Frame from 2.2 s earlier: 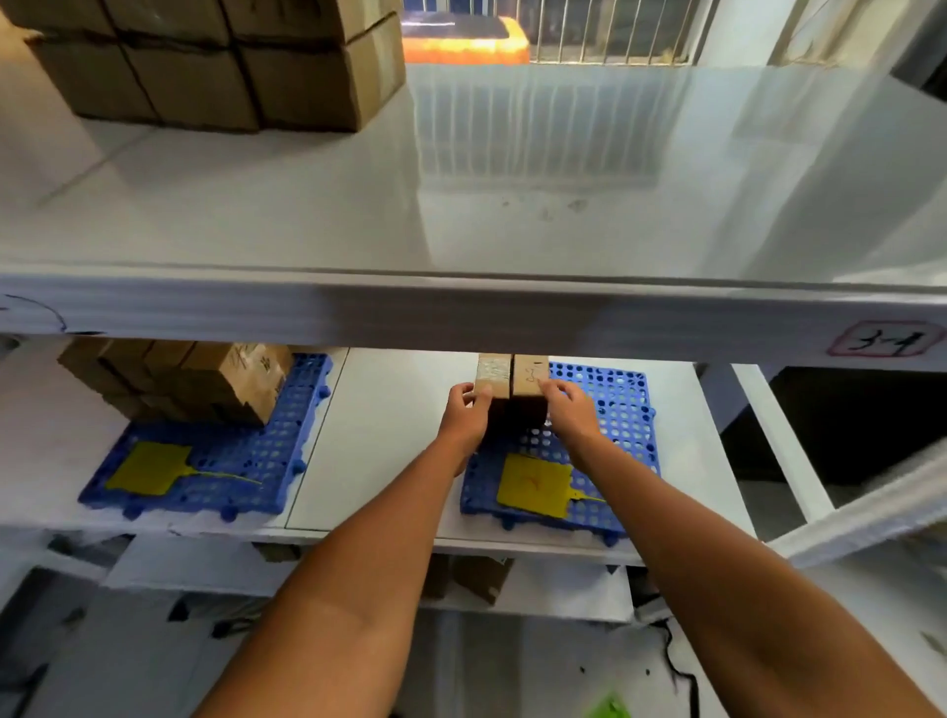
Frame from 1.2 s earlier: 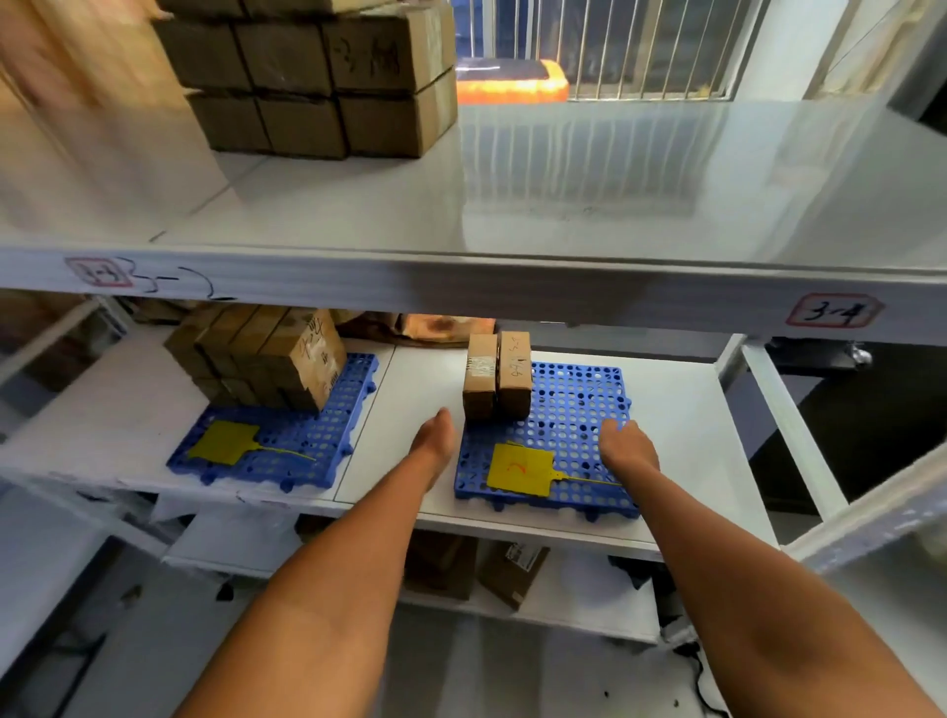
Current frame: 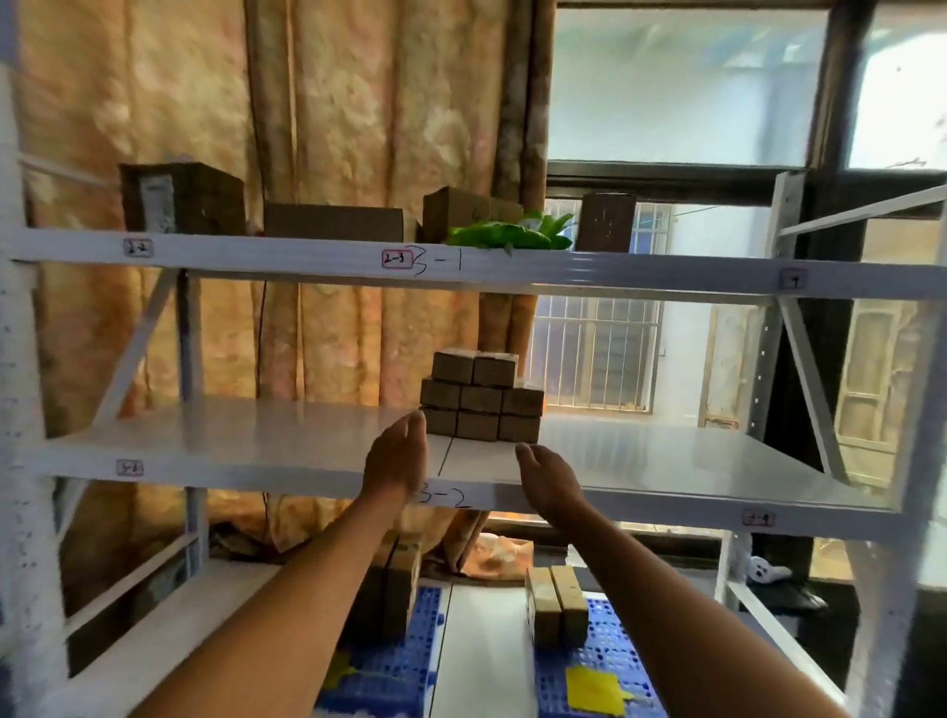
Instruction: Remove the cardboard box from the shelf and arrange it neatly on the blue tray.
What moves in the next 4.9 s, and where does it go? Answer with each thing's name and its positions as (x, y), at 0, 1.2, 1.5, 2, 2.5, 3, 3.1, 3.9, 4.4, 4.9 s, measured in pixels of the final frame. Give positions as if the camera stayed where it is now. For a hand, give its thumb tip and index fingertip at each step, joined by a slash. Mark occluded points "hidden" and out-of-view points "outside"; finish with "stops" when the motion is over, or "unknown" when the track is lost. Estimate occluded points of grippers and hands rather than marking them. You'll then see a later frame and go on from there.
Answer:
small cardboard box marked 2-2: (454, 366) (453, 340) (457, 406) (575, 574) (661, 671) (621, 601) (622, 601) (602, 604) (600, 624) (600, 624)
small cardboard box marked 2-3: (496, 369) (502, 338) (515, 400) (649, 576) (702, 682) (652, 603) (649, 600) (629, 603) (629, 608) (628, 587)
left hand: (416, 407)/(425, 426) (451, 373)/(443, 367) (447, 429)/(437, 433) (577, 602)/(556, 585) (684, 700)/(641, 669) (610, 625)/(619, 618) (615, 627)/(623, 618) (579, 608)/(573, 594) (556, 587)/(547, 574) (533, 565)/(529, 556)
right hand: (519, 444)/(514, 467) (508, 354)/(520, 346) (524, 415)/(539, 407) (672, 615)/(683, 571) (685, 704)/(710, 691) (611, 620)/(658, 611) (611, 618)/(662, 607) (606, 607)/(636, 606) (640, 593)/(648, 596) (603, 577)/(611, 573)

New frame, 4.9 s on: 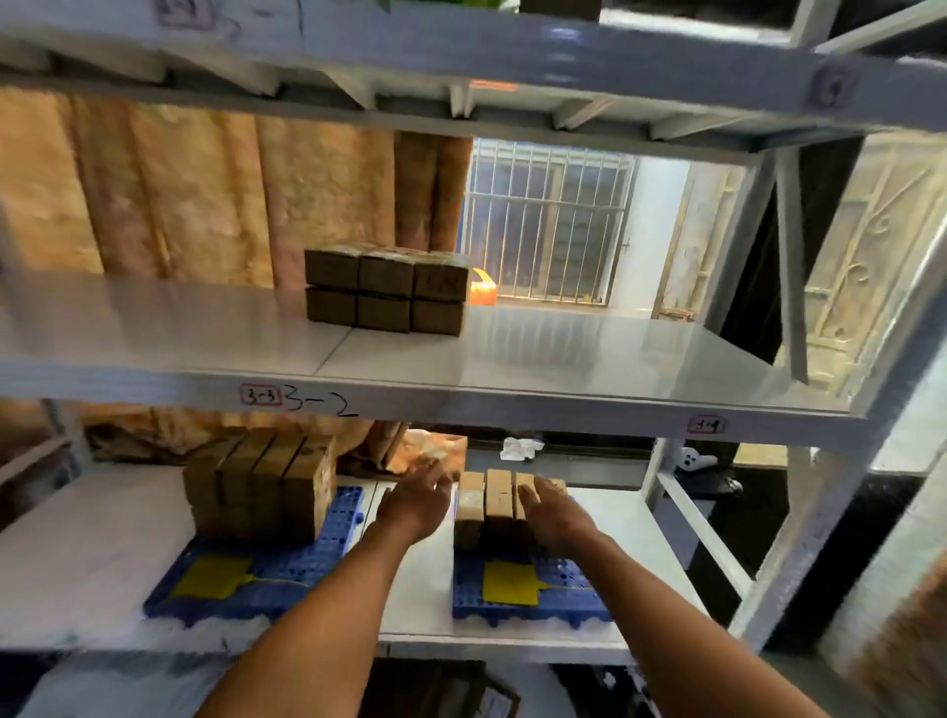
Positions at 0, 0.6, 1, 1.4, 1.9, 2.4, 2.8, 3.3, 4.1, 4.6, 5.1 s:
small cardboard box marked 4-3: (333, 266) (333, 266) (333, 266) (331, 259) (338, 263) (319, 255) (314, 261) (303, 267) (328, 254) (372, 307) (566, 541)
small cardboard box with white and orange label: (333, 305) (333, 305) (333, 305) (333, 305) (333, 305) (333, 305) (318, 306) (298, 308) (280, 260) (282, 310) (464, 527)
left hand: (445, 474)/(445, 462) (319, 385)/(334, 384) (276, 297)/(280, 288) (295, 249)/(293, 245) (295, 249)/(315, 260) (278, 259)/(315, 282) (277, 244)/(320, 261) (262, 252)/(306, 262) (272, 248)/(284, 261) (237, 292)/(289, 309) (429, 505)/(480, 516)
right hand: (524, 485)/(536, 477) (365, 413)/(384, 403) (321, 321)/(339, 299) (344, 272)/(361, 246) (354, 276)/(369, 241) (315, 284)/(339, 256) (291, 282)/(328, 262) (284, 305)/(330, 270) (295, 275)/(333, 270) (320, 364)/(381, 342) (509, 627)/(548, 582)

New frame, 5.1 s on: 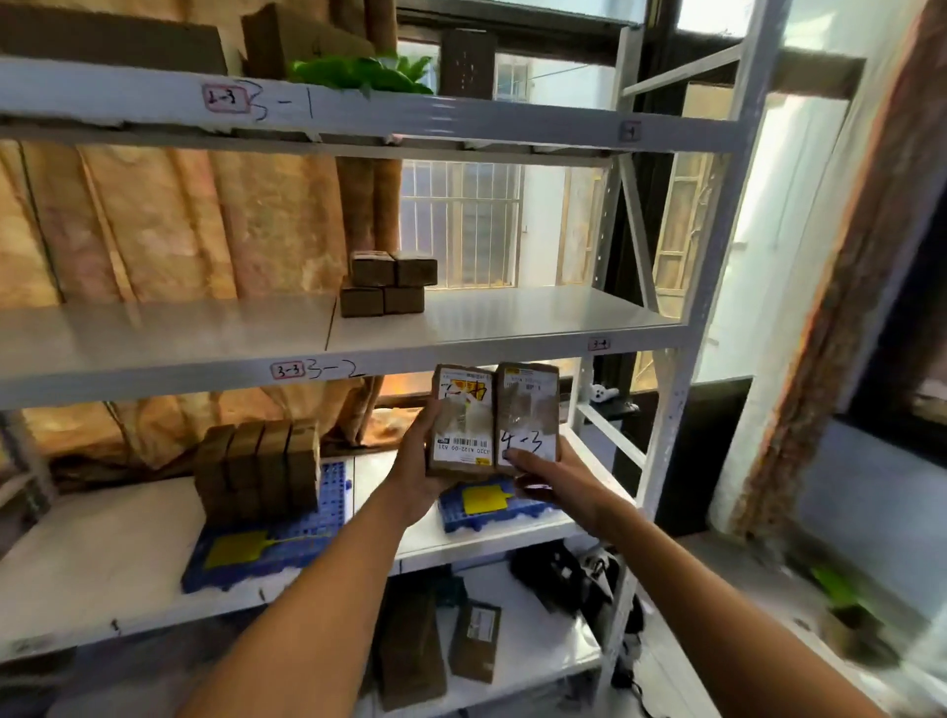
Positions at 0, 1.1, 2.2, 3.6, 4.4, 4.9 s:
small cardboard box with white and orange label: (463, 420) (432, 434) (451, 437) (453, 429) stops
small cardboard box marked 3-2: (373, 268) (373, 268) (373, 268) (373, 268) (368, 234) (356, 258)
small taped cardboard box with white label: (416, 268) (416, 268) (416, 268) (416, 268) (409, 239) (413, 256)
left hand: (443, 404)/(473, 411) (419, 413)/(429, 425) (434, 420)/(437, 434) (341, 287)/(346, 301) (362, 244)/(356, 243) (348, 283)/(337, 269)
right hand: (506, 456)/(520, 443) (524, 437)/(542, 442) (539, 424)/(545, 422) (396, 289)/(399, 304) (418, 245)/(418, 241) (426, 278)/(438, 260)

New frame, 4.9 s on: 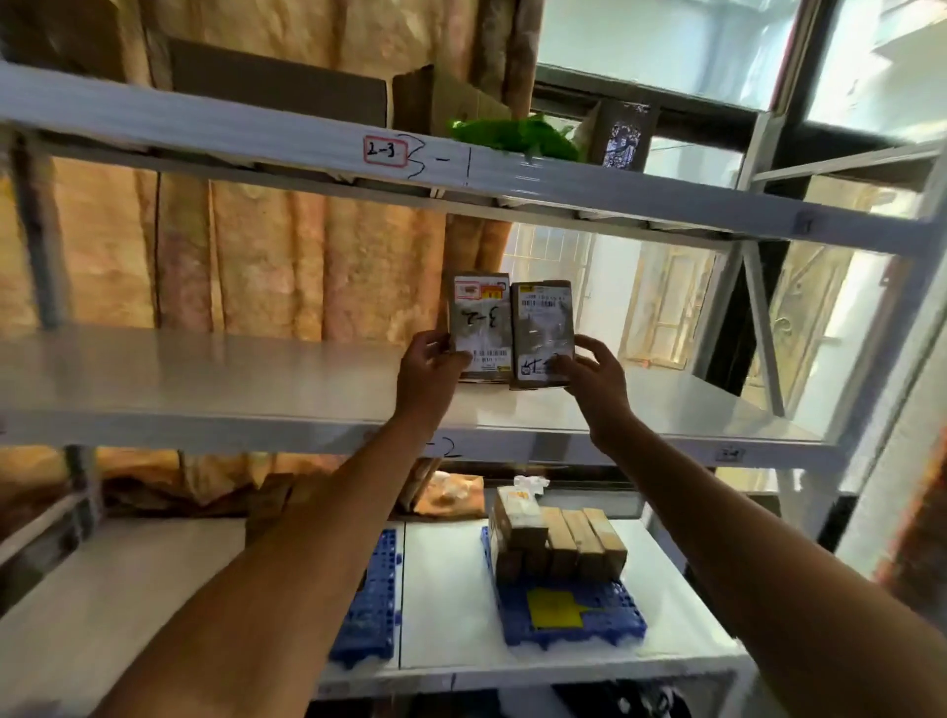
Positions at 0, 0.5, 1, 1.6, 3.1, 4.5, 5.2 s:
small cardboard box marked 3-2: (481, 329) (534, 452) (573, 569) (496, 510) (597, 514) (600, 523) (600, 523)
small taped cardboard box with white label: (542, 333) (604, 454) (638, 575) (567, 513) (564, 523) stops
small cardboard box marked 3-3: (457, 360) (457, 360) (457, 360) (457, 360) (457, 360) (457, 360) (459, 336)
small cardboard box with yellow sticker: (499, 363) (499, 363) (499, 363) (499, 363) (499, 363) (499, 363) (506, 339)
left hand: (468, 354)/(456, 338) (520, 478)/(507, 466) (565, 589)/(555, 585) (491, 502)/(484, 502) (512, 518)/(505, 526) (438, 338)/(422, 351) (461, 362)/(441, 350)
right hand: (553, 359)/(567, 340) (619, 479)/(630, 458) (653, 593)/(656, 584) (577, 512)/(575, 514) (627, 513)/(631, 517) (509, 358)/(533, 365) (515, 359)/(526, 359)

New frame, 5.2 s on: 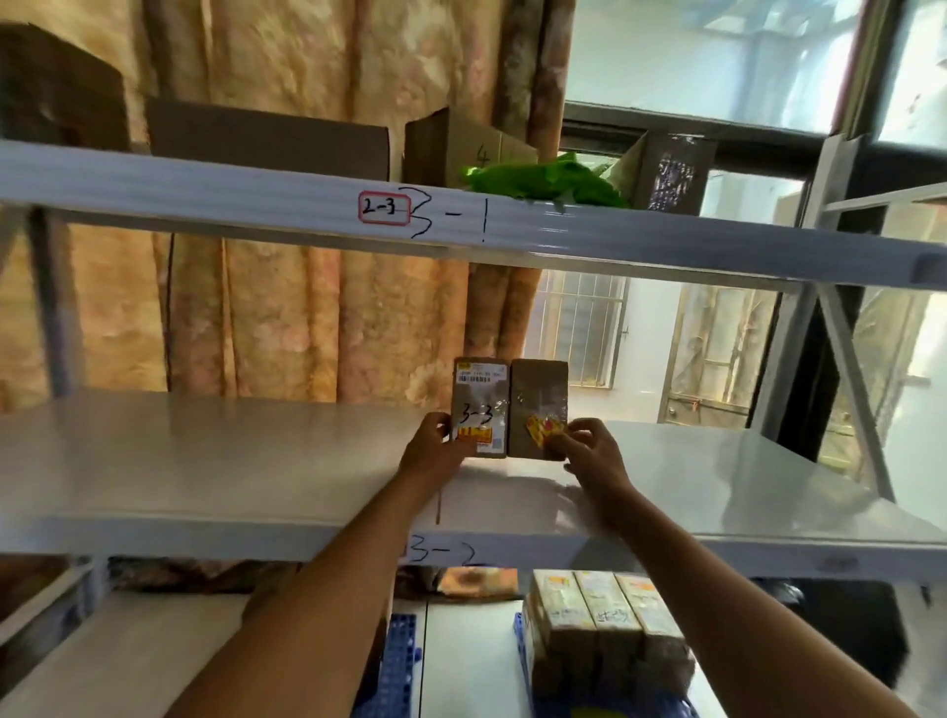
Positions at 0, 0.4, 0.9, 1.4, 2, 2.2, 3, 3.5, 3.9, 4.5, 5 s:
small cardboard box marked 3-3: (481, 407) (568, 461) outside (664, 680) (606, 600) stops
small cardboard box with yellow sticker: (537, 409) (645, 457) outside (723, 684) (645, 601) stops
left hand: (483, 440)/(461, 422) (572, 514)/(530, 482) outside (660, 694)/(633, 689) (595, 577)/(571, 576) (593, 589)/(573, 595) (578, 679)/(550, 662) outside outside outside outside
right hand: (548, 434)/(562, 433) (674, 503)/(675, 476) outside (750, 703)/(743, 705) (659, 582)/(656, 597) (657, 591)/(668, 610) (687, 681)/(689, 686) outside outside outside outside

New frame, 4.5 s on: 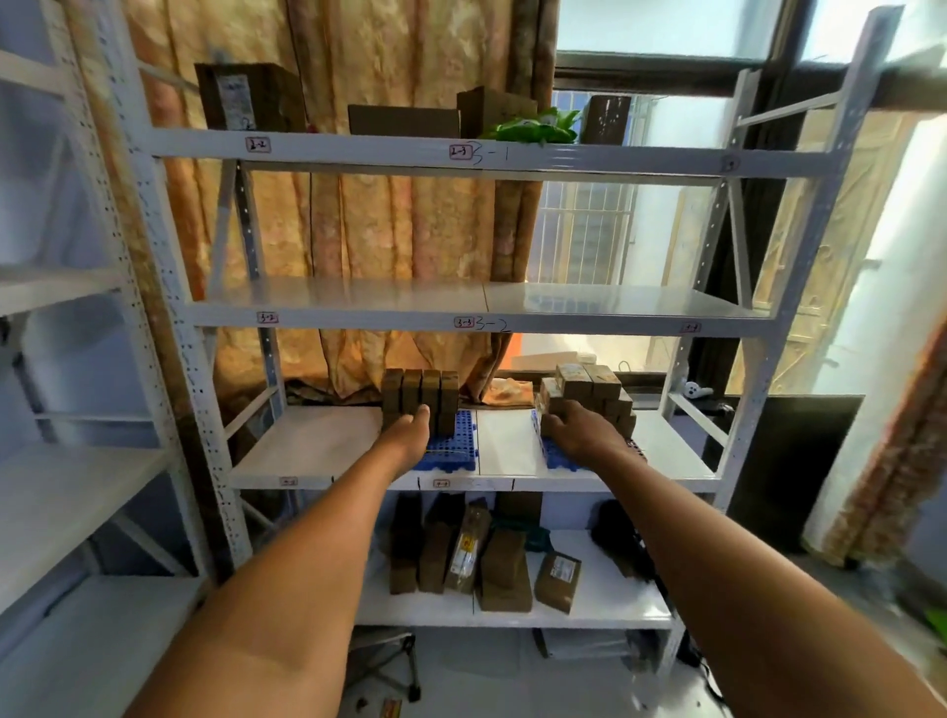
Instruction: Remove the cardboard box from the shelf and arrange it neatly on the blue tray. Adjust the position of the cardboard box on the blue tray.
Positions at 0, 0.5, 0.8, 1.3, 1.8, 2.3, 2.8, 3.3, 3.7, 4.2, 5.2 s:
blue perforated plastic tray: (570, 447) (570, 447) (570, 447) (570, 447) (570, 447) (570, 447) (570, 447) (593, 450) (602, 446) stops
yellow plastic tag seal: (580, 450) (580, 450) (580, 450) (580, 450) (580, 450) (580, 450) (580, 450) (580, 450) (580, 450) (548, 451) (541, 459)
left hand: (426, 404)/(418, 422) (535, 400)/(524, 417) (556, 393)/(548, 407) (543, 400)/(532, 402) (550, 406)/(548, 410) (541, 405)/(542, 407) (538, 406)/(536, 409) (543, 434)/(549, 442) (547, 434)/(553, 445) (486, 419)/(494, 431) (539, 451)/(539, 458)
right hand: (548, 412)/(559, 410) (620, 411)/(625, 414) (637, 404)/(642, 410) (637, 393)/(649, 402) (625, 395)/(620, 404) (635, 393)/(627, 410) (639, 392)/(634, 407) (639, 444)/(636, 445) (646, 442)/(651, 442) (611, 429)/(620, 434) (594, 429)/(602, 446)

